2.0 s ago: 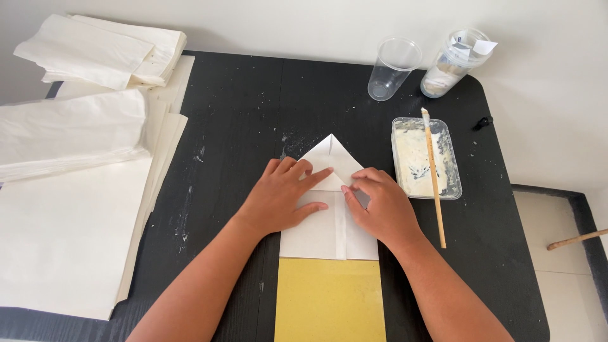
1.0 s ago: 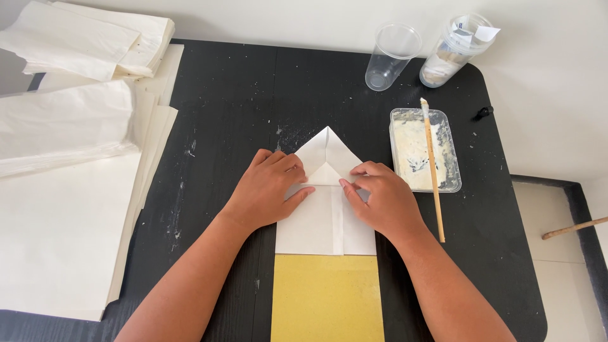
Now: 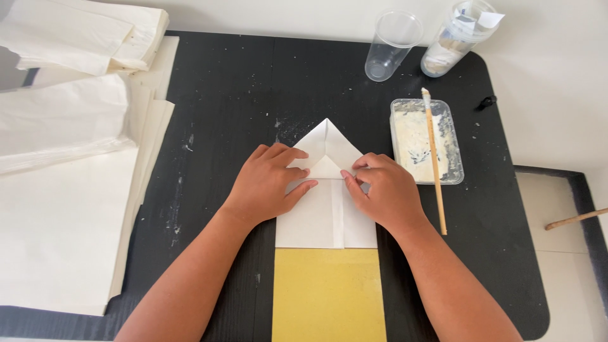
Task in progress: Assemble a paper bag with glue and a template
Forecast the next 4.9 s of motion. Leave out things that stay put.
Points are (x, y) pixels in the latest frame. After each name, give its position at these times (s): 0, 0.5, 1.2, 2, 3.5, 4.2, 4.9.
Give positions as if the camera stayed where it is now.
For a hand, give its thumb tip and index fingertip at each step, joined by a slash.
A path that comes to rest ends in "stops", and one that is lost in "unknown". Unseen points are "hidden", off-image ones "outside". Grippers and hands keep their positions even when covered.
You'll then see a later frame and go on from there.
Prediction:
long wooden glue brush: (435, 161) (435, 161) (435, 161) (435, 161) (536, 138) (532, 139) (537, 129)
left hand: (313, 184)/(305, 175) (317, 188)/(316, 169) (324, 195)/(325, 169) (327, 200)/(334, 174) (331, 197)/(338, 168) stops
right hand: (348, 176)/(354, 185) (345, 178)/(344, 175) (337, 181)/(336, 174) (456, 136)/(437, 116) (472, 133)/(470, 126) (453, 141)/(448, 134) (465, 140)/(460, 138)

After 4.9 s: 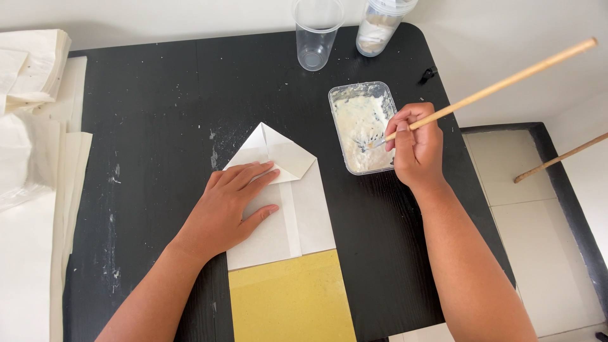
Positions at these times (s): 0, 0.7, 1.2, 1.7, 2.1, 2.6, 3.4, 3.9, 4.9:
long wooden glue brush: (465, 102) (459, 88) (419, 90) (413, 88) (454, 89) (455, 87) (471, 92) (434, 123) (439, 98)
left hand: (274, 207)/(279, 174) (274, 207)/(279, 175) (275, 207)/(279, 175) (273, 208)/(278, 174) (273, 208)/(279, 175) (274, 208)/(279, 174) (273, 207)/(275, 172) (270, 191)/(262, 155) (270, 200)/(269, 170)
right hand: (402, 122)/(396, 121) (407, 116)/(399, 114) (382, 126)/(377, 121) (367, 135)/(364, 132) (392, 124)/(389, 119) (410, 106)/(402, 102) (408, 114)/(398, 112) (397, 120)/(383, 124) (380, 128)/(375, 139)

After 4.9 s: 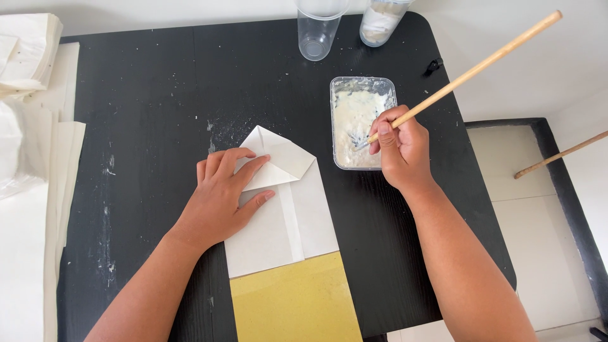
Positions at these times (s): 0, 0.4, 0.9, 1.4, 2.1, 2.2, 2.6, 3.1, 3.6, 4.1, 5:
white paper bag: (275, 199) (275, 199) (275, 199) (275, 197) (280, 216) (279, 215) (281, 220) (280, 224) (283, 220) stops
long wooden glue brush: (447, 89) (460, 95) (444, 97) (468, 95) (442, 111) (437, 111) (416, 120) (346, 105) (331, 115) (342, 129) (346, 127)
left hand: (269, 194)/(268, 162) (269, 193)/(274, 162) (270, 196)/(275, 166) (256, 175)/(260, 155) (266, 192)/(268, 178) (274, 193)/(280, 174) (297, 219)/(282, 172) stops
right hand: (384, 120)/(378, 132) (388, 123)/(381, 129) (375, 129)/(371, 130) (422, 105)/(409, 105) (391, 117)/(380, 115) (390, 119)/(380, 114) (368, 129)/(365, 123) (283, 128)/(286, 117) (290, 128)/(289, 123) (271, 152)/(274, 146) (277, 151)/(279, 140)

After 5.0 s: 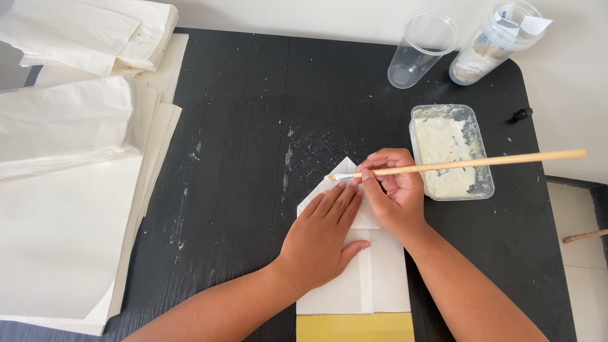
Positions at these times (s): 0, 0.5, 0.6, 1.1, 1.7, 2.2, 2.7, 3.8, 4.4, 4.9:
long wooden glue brush: (445, 165) (450, 160) (451, 161) (446, 167) (437, 165) (438, 169) (433, 177) (455, 166) (470, 156) (469, 171)
right hand: (364, 172)/(369, 163) (366, 165)/(372, 157) (366, 168)/(373, 159) (363, 172)/(367, 164) (358, 174)/(359, 167) (359, 172)/(360, 163) (353, 181)/(353, 171) (376, 162)/(382, 152) (393, 163)/(395, 157) (384, 170)/(388, 159)

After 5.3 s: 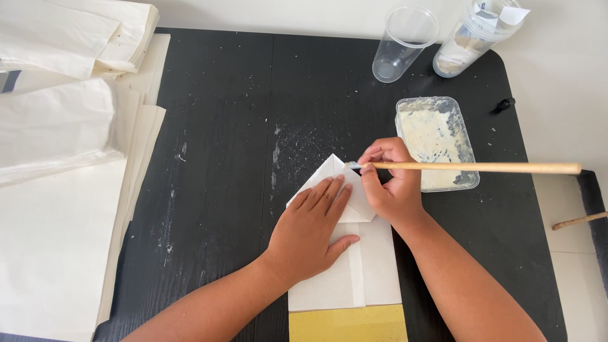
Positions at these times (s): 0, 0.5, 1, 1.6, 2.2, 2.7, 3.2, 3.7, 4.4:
long wooden glue brush: (450, 166) (450, 181) (446, 174) (446, 138) (440, 137) (441, 146) (377, 245) (438, 146) (451, 148)
right hand: (367, 165)/(369, 155) (371, 165)/(370, 156) (366, 160)/(370, 148) (373, 153)/(374, 144) (382, 159)/(375, 153) (368, 154)/(366, 152) (343, 192)/(321, 193) (368, 155)/(364, 147) (377, 154)/(375, 152)

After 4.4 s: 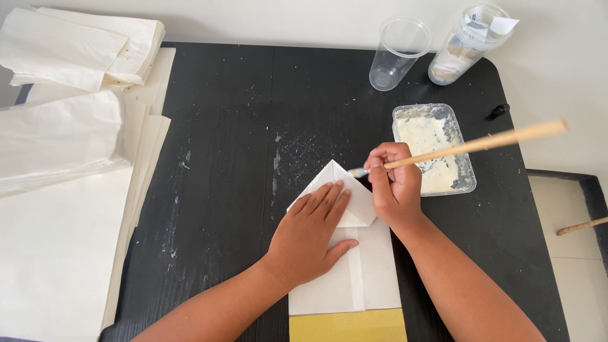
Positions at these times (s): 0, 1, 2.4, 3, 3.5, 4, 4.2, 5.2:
white paper bag: (341, 239) (339, 240) (340, 239) (340, 237) (340, 235) (336, 236) (334, 236) (315, 254)
long wooden glue brush: (445, 152) (450, 173) (458, 172) (444, 169) (455, 169) stops
yellow cardboard template: (346, 327) (346, 327) (346, 327) (346, 327) (346, 327) (346, 327) (346, 327) outside
left hand: (357, 240)/(347, 193) (359, 248)/(353, 202) (354, 241)/(354, 196) (353, 238)/(358, 194) (351, 238)/(358, 193) (331, 214)/(307, 165) (330, 214)/(308, 168) (310, 201)/(305, 159)
right hand: (374, 159)/(372, 157) (368, 159)/(368, 155) (394, 147)/(375, 146) (470, 149)/(427, 135) (437, 133)/(429, 125) (352, 189)/(363, 176) (348, 188)/(365, 184) (308, 224)/(323, 172)

